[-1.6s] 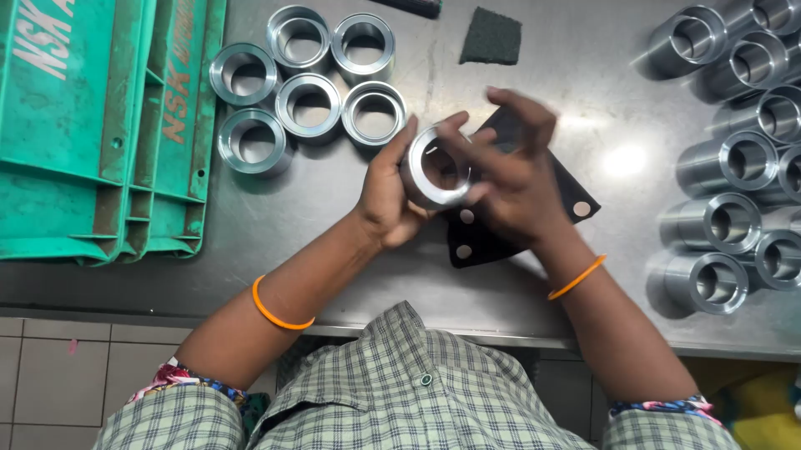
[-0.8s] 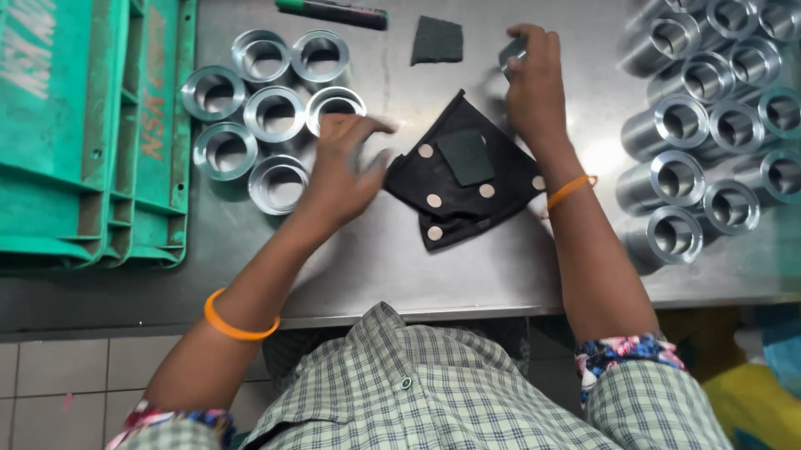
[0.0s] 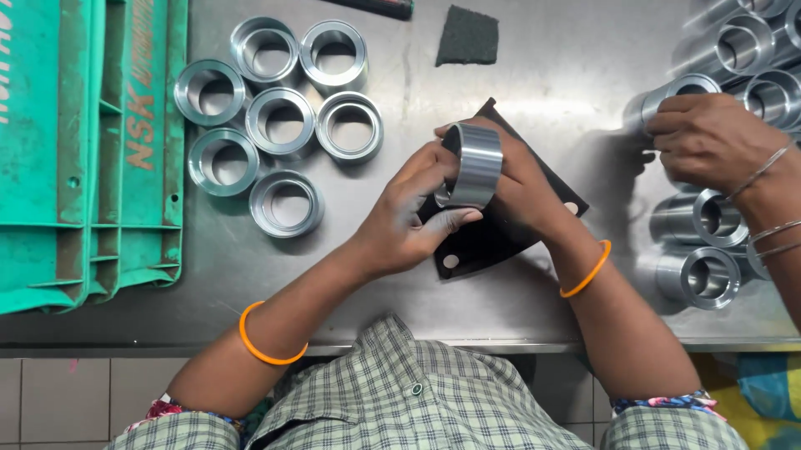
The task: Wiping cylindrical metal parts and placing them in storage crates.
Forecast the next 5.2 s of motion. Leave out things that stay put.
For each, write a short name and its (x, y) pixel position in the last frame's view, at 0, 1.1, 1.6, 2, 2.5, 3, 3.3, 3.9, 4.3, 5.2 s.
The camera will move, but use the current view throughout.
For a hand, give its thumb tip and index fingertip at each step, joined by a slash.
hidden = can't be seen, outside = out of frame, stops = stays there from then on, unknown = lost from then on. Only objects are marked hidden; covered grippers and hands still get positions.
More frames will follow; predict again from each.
steel ring: (472, 166) (408, 159) (410, 179) (340, 157) (341, 184) stops
steel ring: hidden (685, 102) (685, 102) (648, 67) (481, 166) (484, 167) (488, 168) (455, 147) (409, 157) (416, 66)
left hand: (477, 219)/(469, 182) (349, 122)/(408, 112) (439, 163)/(436, 131) (382, 193)/(390, 181) (468, 195)/(463, 168) (486, 226)/(481, 183) (483, 230)/(480, 186) (425, 159)/(447, 155) (360, 114)/(430, 119) (439, 81)/(431, 46)
right hand: (461, 162)/(455, 129) (418, 204)/(426, 156) (494, 143)/(462, 146) (622, 84)/(630, 52) (462, 148)/(471, 104) (455, 167)/(469, 116) (466, 166)/(475, 118) (470, 159)/(458, 125) (433, 221)/(428, 191) (671, 88)/(764, 56)

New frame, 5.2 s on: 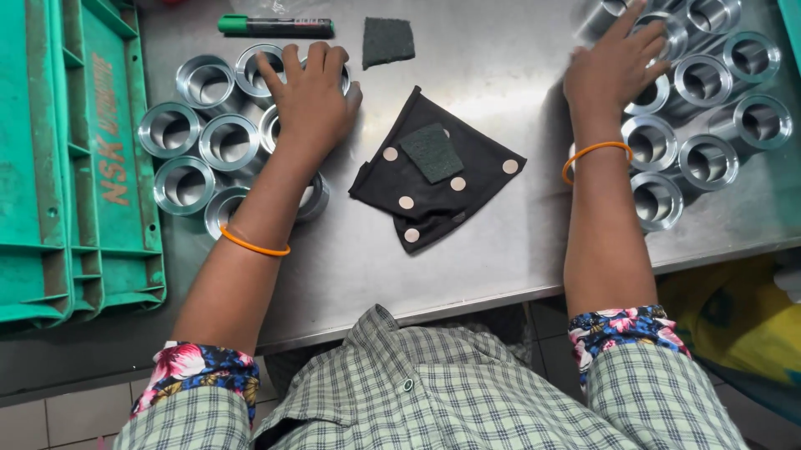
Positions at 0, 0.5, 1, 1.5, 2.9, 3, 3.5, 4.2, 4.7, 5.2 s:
steel ring: (325, 77) (297, 81) stops
steel ring: (655, 39) (490, 57) (388, 138) (380, 145) (424, 178) (420, 184) (420, 181) (420, 176) hidden hidden
left hand: (356, 88)/(341, 58) (389, 151)/(379, 119) (392, 172)/(398, 147) (400, 186)/(386, 143) (434, 197)/(433, 184) (435, 196)/(434, 185) (439, 196)/(436, 188) (432, 192)/(433, 177) (432, 205)/(432, 171) (429, 200)/(430, 182)
right hand: (580, 50)/(651, 2) (496, 74)/(487, 24) (390, 129)/(375, 115) (387, 148)/(369, 128) (366, 121)/(378, 141) (355, 115)/(366, 142) (314, 167)/(325, 148) (369, 112)/(348, 86) (341, 159)/(331, 130) (351, 179)/(344, 161)

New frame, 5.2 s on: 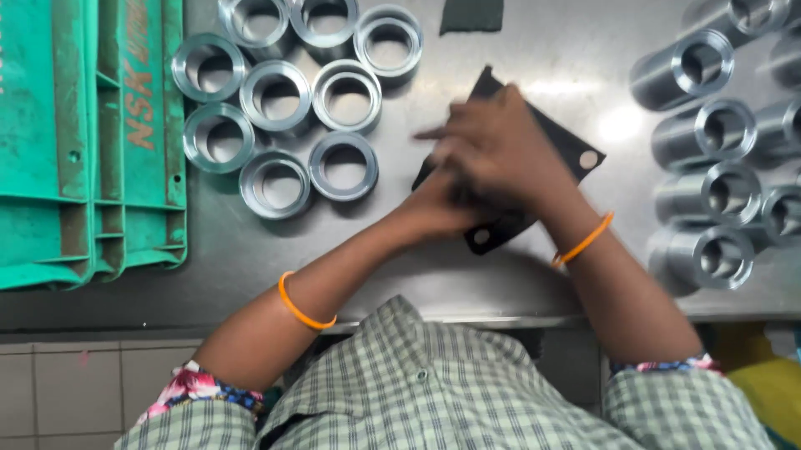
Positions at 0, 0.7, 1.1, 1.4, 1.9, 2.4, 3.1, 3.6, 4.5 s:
steel ring: hidden (475, 149) (476, 139) (465, 145) (475, 169) (508, 177) (501, 171) (508, 174) (486, 144)
dark green scouring pad: hidden hidden hidden (526, 132) (512, 125) (498, 117) (489, 115) (495, 122) hidden
left hand: (495, 206)/(497, 185) (483, 201)/(493, 172) (481, 191)/(486, 160) (484, 191)/(484, 161) (488, 198)/(480, 187) (523, 215)/(513, 184) (522, 196)/(520, 174) (527, 194)/(518, 169) (498, 184)/(497, 166)
right hand: (427, 172)/(417, 149) (464, 155)/(464, 105) (471, 141)/(472, 89) (471, 145)/(455, 112) (466, 113)/(468, 94) (517, 79)/(472, 88) (473, 110)/(451, 87) (508, 79)/(466, 94) (510, 77)/(506, 58)

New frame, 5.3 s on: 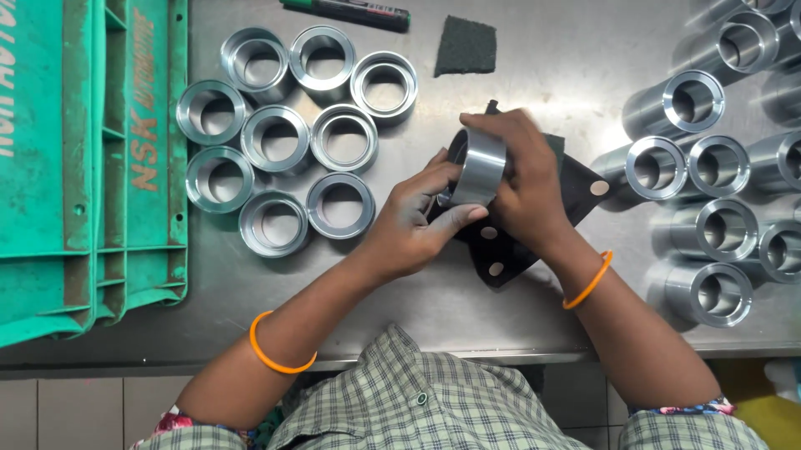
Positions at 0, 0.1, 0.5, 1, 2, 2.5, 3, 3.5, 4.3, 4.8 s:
steel ring: (476, 167) (475, 168) (429, 154) (413, 202) (395, 190) (388, 205) stops
steel ring: hidden hidden hidden hidden (530, 132) (466, 203) (472, 200) (469, 205) (401, 206) (296, 156)
left hand: (483, 215)/(489, 183) (483, 213)/(486, 185) (385, 132)/(423, 141) (386, 133)/(448, 142) (438, 193)/(442, 156) (479, 239)/(476, 205) (481, 246)/(477, 208) (478, 243)/(476, 206) (349, 145)/(431, 139) (385, 148)/(328, 79)
right hand: (472, 166)/(469, 126) (469, 176)/(452, 154) (454, 161)/(439, 153) (423, 236)/(418, 161) (539, 132)/(532, 82) (464, 182)/(453, 150) (468, 191)/(459, 155) (457, 193)/(469, 143) (437, 252)/(434, 224) (567, 137)/(563, 131)

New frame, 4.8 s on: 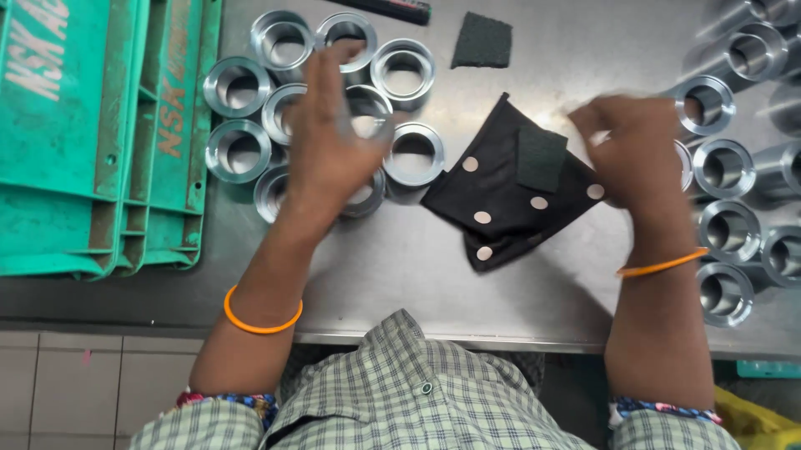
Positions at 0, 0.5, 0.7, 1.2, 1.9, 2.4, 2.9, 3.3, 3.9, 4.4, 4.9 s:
steel ring: (325, 110) (279, 111) stops
steel ring: (663, 165) (547, 115) (493, 156) (498, 182) (454, 152) (445, 180) (364, 113) (359, 120) stops
steel ring: (703, 106) (703, 106) (703, 106) (703, 106) (703, 106) (703, 106) (659, 87) (516, 180) (507, 179) (496, 183) (476, 166)
left hand: (403, 121)/(356, 46) (401, 123)/(386, 74) (482, 188)/(485, 168) (499, 238)/(496, 192) (400, 128)/(450, 129) (421, 133)/(433, 111) (398, 137)/(394, 101) (511, 231)/(510, 195) (498, 235)/(495, 196) (492, 236)/(497, 189) (440, 159)/(466, 163)
right hand: (578, 123)/(574, 119) (567, 113)/(571, 74) (515, 155)/(492, 115) (480, 186)/(465, 158) (475, 173)/(467, 140) (463, 253)/(429, 184) (625, 99)/(619, 71) (491, 169)/(495, 128) (493, 177)/(492, 129) (475, 185)/(487, 132) (486, 178)/(467, 153)

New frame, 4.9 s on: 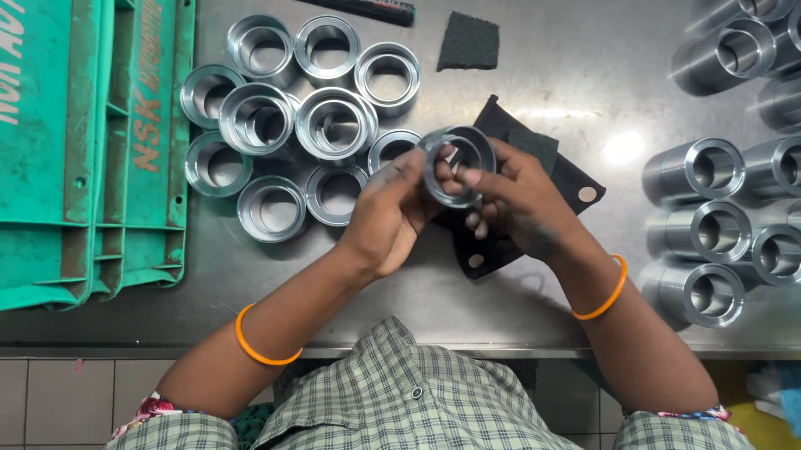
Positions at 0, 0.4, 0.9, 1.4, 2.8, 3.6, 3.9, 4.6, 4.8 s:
steel ring: (458, 166) (425, 187) hidden hidden (310, 45) stops
steel ring: (712, 169) (712, 169) (656, 154) (632, 148) (487, 171) (491, 195) (484, 205) (487, 215) (497, 207)
dark green scouring pad: (533, 150) (533, 150) (533, 150) (533, 150) (533, 150) (534, 135) (534, 130) (475, 162) (472, 151)
left hand: (421, 160)/(449, 163) (374, 133)/(446, 137) (434, 38)/(399, 6) unknown
right hand: (470, 177)/(453, 152) (469, 217)/(458, 183) (665, 87)/(688, 91) (659, 133)/(660, 95) (475, 176)/(468, 141) (485, 114)/(493, 102) (533, 89)/(504, 90) (471, 131)/(429, 126) (470, 127)/(430, 125)

